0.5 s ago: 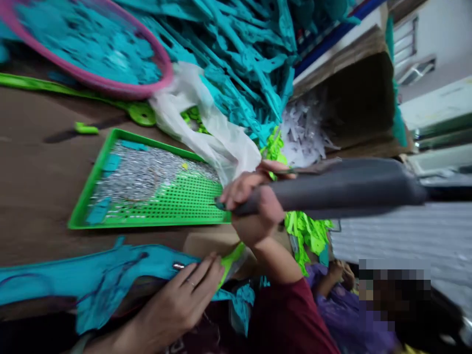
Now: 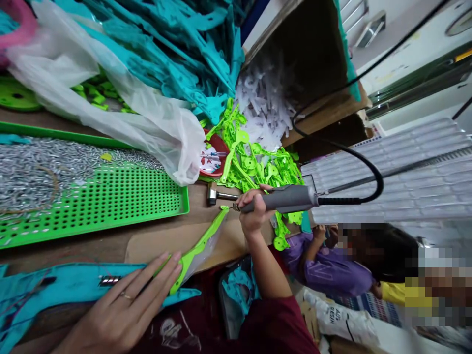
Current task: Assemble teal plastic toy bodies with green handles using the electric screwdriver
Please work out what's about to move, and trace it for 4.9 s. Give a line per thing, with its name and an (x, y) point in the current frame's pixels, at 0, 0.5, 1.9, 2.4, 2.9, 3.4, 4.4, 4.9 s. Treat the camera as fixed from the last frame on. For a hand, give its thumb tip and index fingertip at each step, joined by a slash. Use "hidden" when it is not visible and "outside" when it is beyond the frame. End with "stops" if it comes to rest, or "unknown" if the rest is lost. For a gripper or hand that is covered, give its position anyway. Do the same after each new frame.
grey electric screwdriver: (280, 200) (279, 198) (234, 124) stops
long teal plastic toy body: (37, 293) (42, 292) (15, 315) (16, 296) (28, 283) (43, 281) (71, 299) (93, 270)
left hand: (157, 300)/(184, 269) (160, 299)/(185, 268) (81, 275)/(106, 251) (72, 291)/(79, 269) (5, 309)/(56, 284) (12, 286)/(45, 281) (110, 253)/(115, 258) (101, 260)/(113, 260)
right hand: (257, 191)/(261, 187) (252, 193)/(255, 187) (104, 303)/(73, 311) (106, 272)/(96, 276) (110, 242)/(106, 250) (102, 246)/(97, 251) (76, 307)/(86, 273) (138, 312)/(111, 291)

